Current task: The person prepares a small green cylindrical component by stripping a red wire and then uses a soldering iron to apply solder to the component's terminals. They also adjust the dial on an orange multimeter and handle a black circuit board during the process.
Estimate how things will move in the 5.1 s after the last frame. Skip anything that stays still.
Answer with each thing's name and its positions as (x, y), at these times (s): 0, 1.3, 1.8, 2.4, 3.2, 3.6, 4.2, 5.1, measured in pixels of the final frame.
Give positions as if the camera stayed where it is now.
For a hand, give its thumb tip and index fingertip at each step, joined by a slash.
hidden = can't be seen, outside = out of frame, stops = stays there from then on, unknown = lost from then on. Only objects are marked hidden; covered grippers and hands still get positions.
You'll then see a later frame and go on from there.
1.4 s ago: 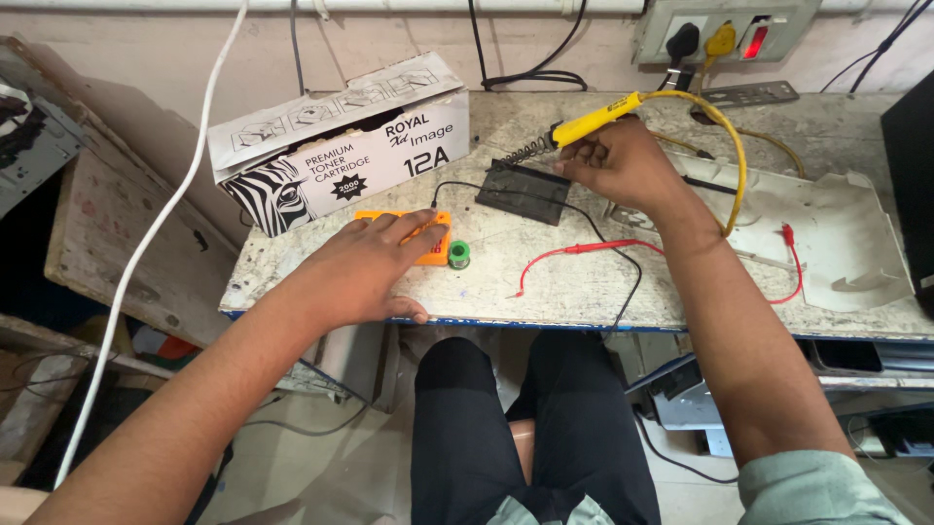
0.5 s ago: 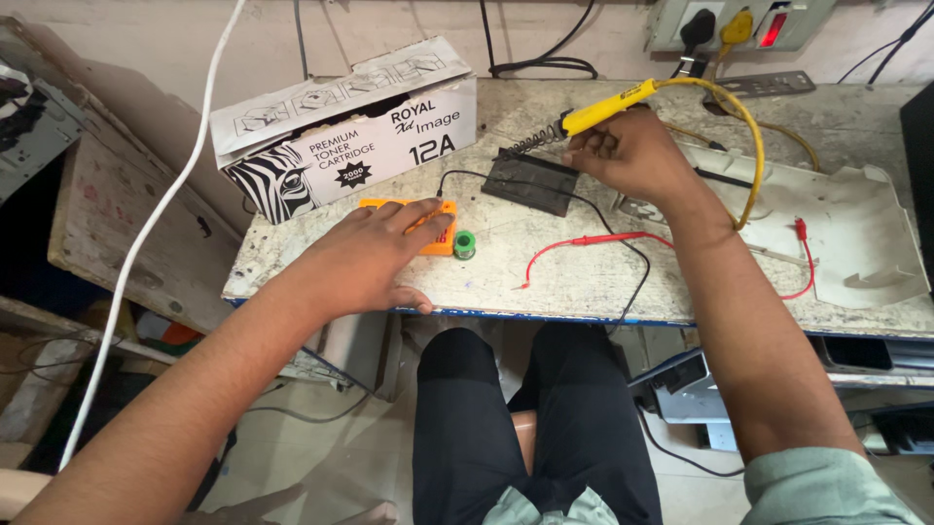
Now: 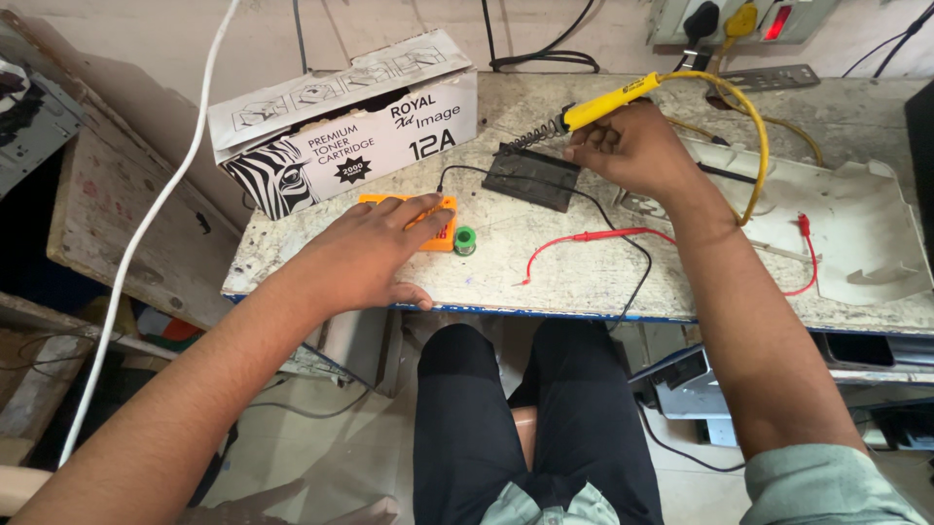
left hand: (423, 311)/(451, 209) (423, 292)/(450, 224) (386, 246)/(389, 246) (371, 235)/(378, 225) (372, 229)/(379, 228) (379, 230)/(385, 231) (378, 231)/(384, 227) (399, 248)/(425, 226)

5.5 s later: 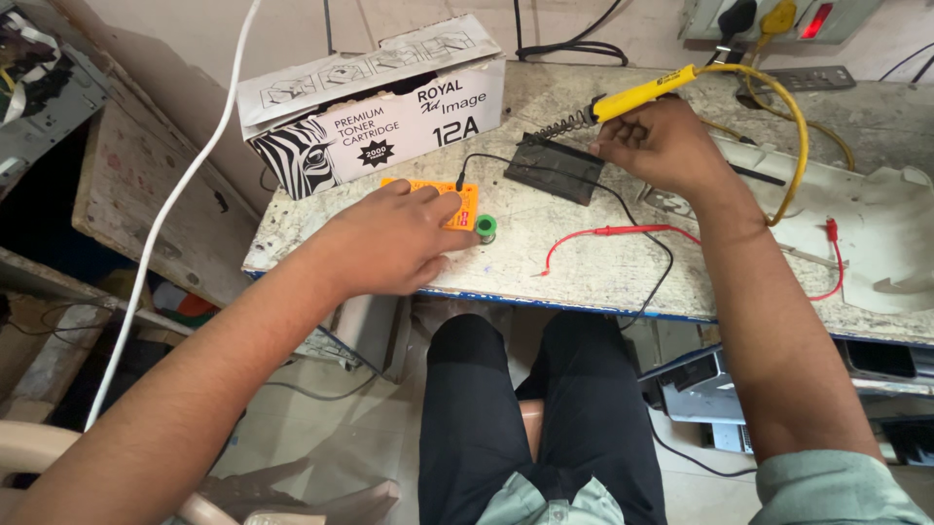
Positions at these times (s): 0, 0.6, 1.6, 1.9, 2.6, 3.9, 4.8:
left hand: (436, 268)/(472, 245) (453, 290)/(469, 247) (437, 275)/(417, 251) (430, 264)/(413, 245) (416, 254)/(404, 251) (414, 254)/(409, 248) (410, 245)/(423, 238)

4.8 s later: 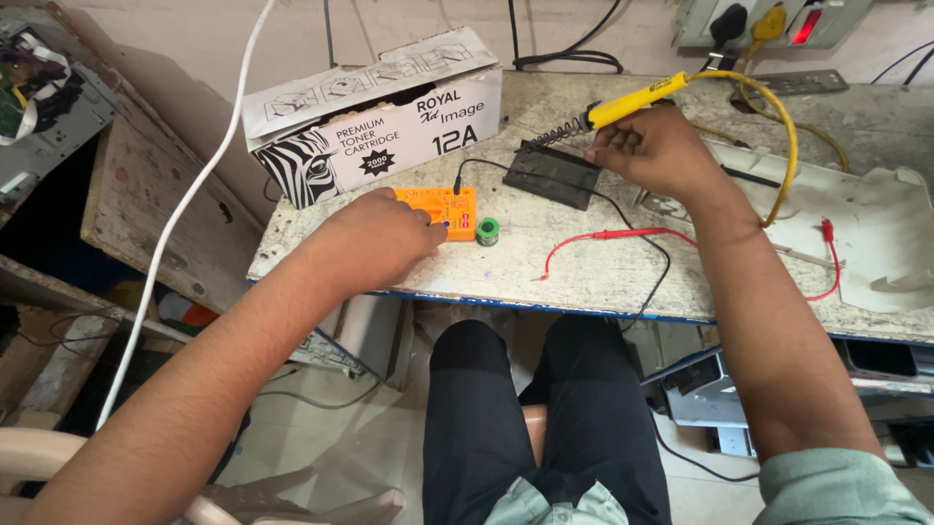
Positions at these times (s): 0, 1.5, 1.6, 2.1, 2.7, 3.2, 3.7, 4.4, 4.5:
left hand: (411, 252)/(424, 244) (399, 247)/(418, 237) (399, 246)/(418, 238) (400, 249)/(420, 238) (398, 249)/(419, 239) (398, 251)/(422, 240) (413, 230)/(414, 198) (386, 217)/(401, 209) (390, 214)/(401, 209)
right hand: (592, 159)/(601, 147) (609, 174)/(606, 141) (611, 184)/(607, 146) (628, 173)/(636, 132) (648, 145)/(674, 124) (646, 144)/(669, 129) (658, 120)/(672, 109) (645, 129)/(665, 115) (644, 130)/(666, 117)

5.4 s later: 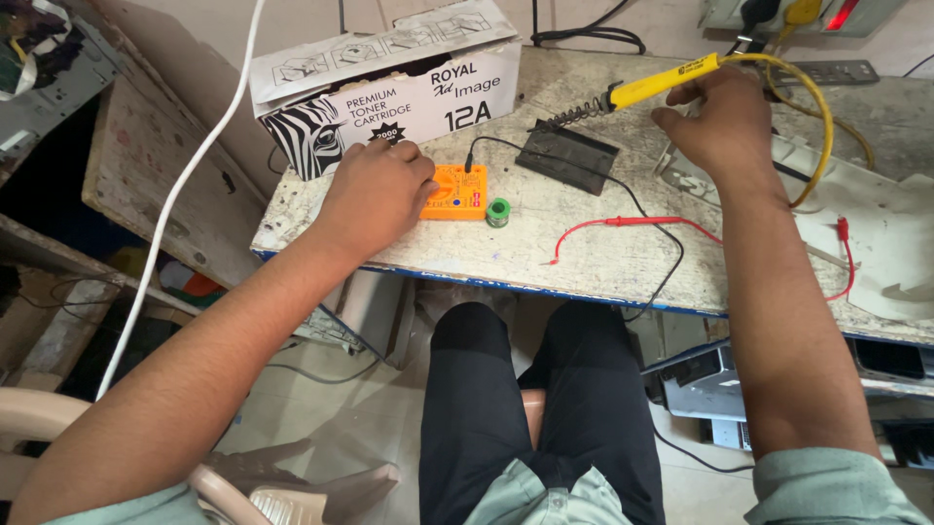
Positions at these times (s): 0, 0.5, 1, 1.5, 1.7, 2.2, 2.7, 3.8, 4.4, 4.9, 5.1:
left hand: (428, 190)/(420, 182) (431, 191)/(416, 180) (430, 195)/(416, 183) (405, 194)/(415, 184) (403, 198)/(413, 186) (376, 177)/(399, 162) (391, 216)/(417, 155) (402, 230)/(424, 150) (399, 229)/(413, 141) (406, 232)/(421, 144) (406, 233)/(421, 143)

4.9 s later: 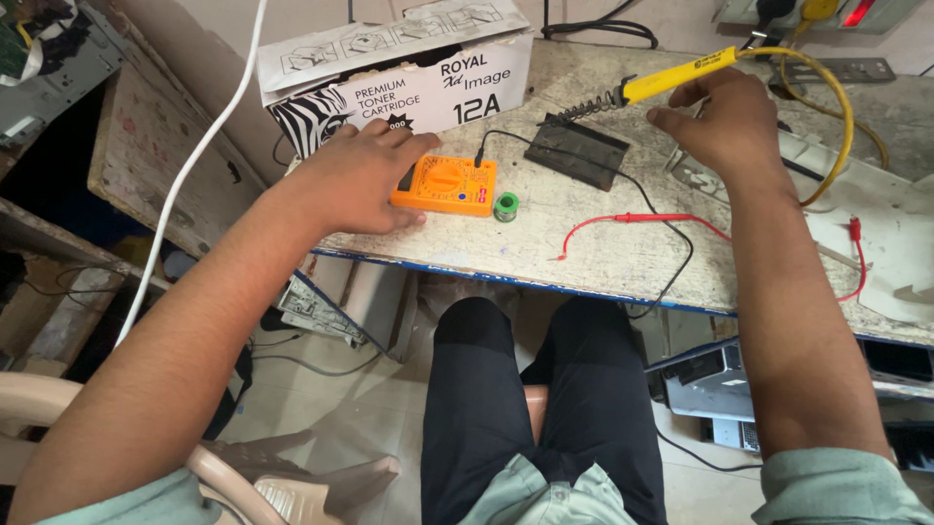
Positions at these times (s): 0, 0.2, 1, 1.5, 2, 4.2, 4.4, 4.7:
left hand: (413, 225)/(430, 136) (413, 226)/(429, 135) (409, 228)/(425, 136) (405, 234)/(425, 134) (408, 234)/(427, 136) (561, 411)/(568, 457) unknown

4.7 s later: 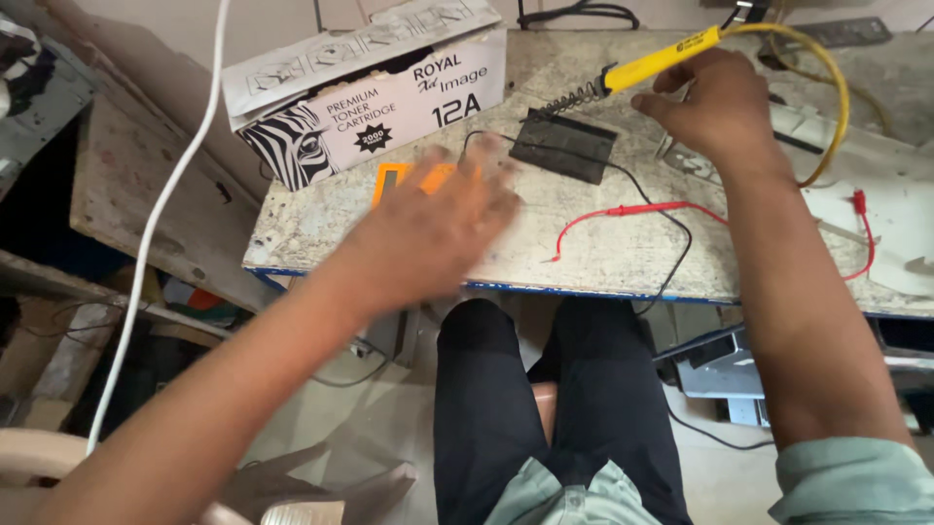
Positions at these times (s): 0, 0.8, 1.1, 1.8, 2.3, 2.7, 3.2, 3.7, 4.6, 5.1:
left hand: (484, 234)/(504, 202) (380, 212)/(410, 183) (384, 213)/(411, 184) (387, 213)/(411, 180) (386, 211)/(409, 178) (387, 214)/(411, 179) (389, 213)/(409, 173) (389, 213)/(410, 155) stops

